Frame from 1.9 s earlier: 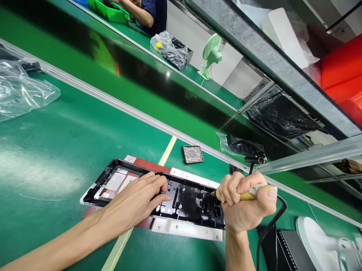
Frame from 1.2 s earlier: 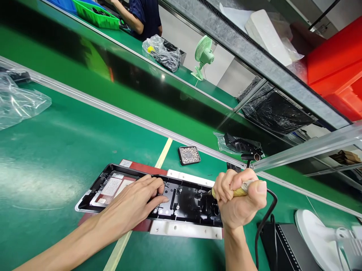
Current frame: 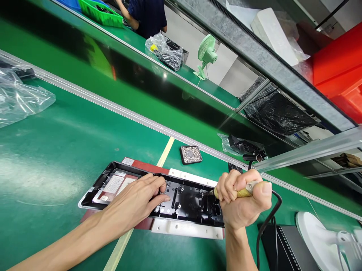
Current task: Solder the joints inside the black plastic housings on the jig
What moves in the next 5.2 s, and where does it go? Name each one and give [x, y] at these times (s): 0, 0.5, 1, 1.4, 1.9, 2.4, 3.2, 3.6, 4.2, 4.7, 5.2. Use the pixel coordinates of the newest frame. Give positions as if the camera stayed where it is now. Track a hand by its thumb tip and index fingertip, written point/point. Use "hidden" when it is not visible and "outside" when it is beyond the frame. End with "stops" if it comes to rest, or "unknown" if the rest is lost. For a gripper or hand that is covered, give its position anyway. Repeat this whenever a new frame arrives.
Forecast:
yellow-handled soldering iron: [238, 193] [238, 193] [238, 193] [238, 192] [238, 193] [247, 196] [209, 206] [204, 208] [220, 217] [215, 203] [219, 208]
left hand: [166, 193]/[160, 196] [166, 193]/[160, 196] [166, 194]/[160, 196] [166, 194]/[160, 196] [167, 194]/[160, 196] [167, 194]/[159, 196] [168, 195]/[161, 194] [167, 195]/[161, 194] [193, 212]/[194, 191] [206, 184]/[209, 186] [216, 183]/[224, 194]
right hand: [263, 177]/[241, 192] [263, 176]/[241, 191] [260, 176]/[242, 191] [263, 175]/[242, 191] [266, 182]/[247, 200] [310, 189]/[274, 203] [250, 181]/[222, 210] [243, 187]/[215, 212] [233, 198]/[197, 195] [230, 197]/[195, 171] [226, 196]/[193, 177]

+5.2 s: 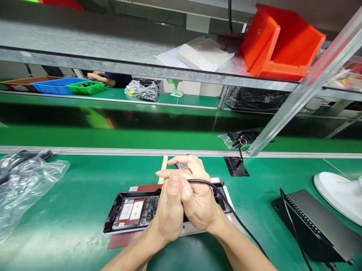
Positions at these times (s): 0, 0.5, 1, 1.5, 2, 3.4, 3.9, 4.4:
right hand: [177, 179]/[158, 175] [176, 180]/[156, 175] [173, 180]/[162, 192] [172, 180]/[159, 192] [171, 179]/[161, 192] [173, 179]/[159, 190] stops

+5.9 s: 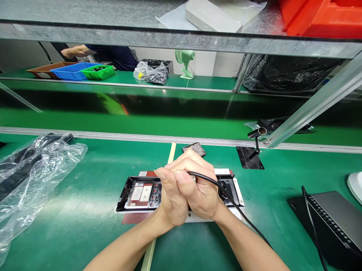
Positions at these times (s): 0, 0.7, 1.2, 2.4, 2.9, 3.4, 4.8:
left hand: [167, 171]/[194, 185] [165, 169]/[184, 188] stops
right hand: [174, 173]/[165, 185] [172, 176]/[163, 185] stops

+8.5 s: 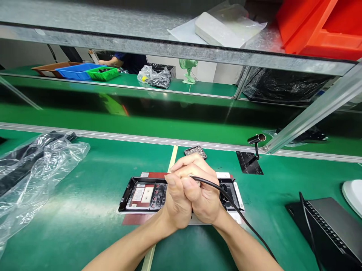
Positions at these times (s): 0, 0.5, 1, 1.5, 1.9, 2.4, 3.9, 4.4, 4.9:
yellow-handled soldering iron: [194, 184] [183, 192] [183, 192] [184, 195] [180, 195] [180, 196] [182, 195] stops
left hand: [183, 177]/[192, 191] [160, 180]/[190, 187] [175, 181]/[170, 188] [179, 189]/[171, 190] stops
right hand: [183, 179]/[169, 183] [194, 174]/[173, 175] [204, 171]/[188, 187] [209, 175]/[186, 191] [205, 175]/[183, 193] [200, 175]/[184, 193] [210, 177]/[184, 195] [218, 179]/[184, 196] [221, 181]/[186, 196]

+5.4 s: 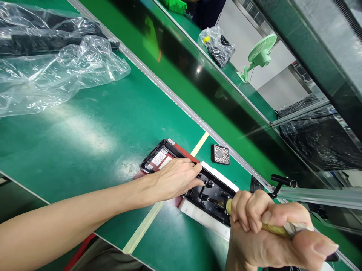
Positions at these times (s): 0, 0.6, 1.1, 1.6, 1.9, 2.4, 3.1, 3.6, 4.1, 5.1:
right hand: [356, 258]/[271, 231] outside/[269, 231] [353, 258]/[269, 233] [338, 248]/[270, 230] [343, 250]/[269, 231] outside/[270, 232] outside/[269, 232] outside/[269, 236] [360, 263]/[268, 235] [344, 255]/[267, 233]

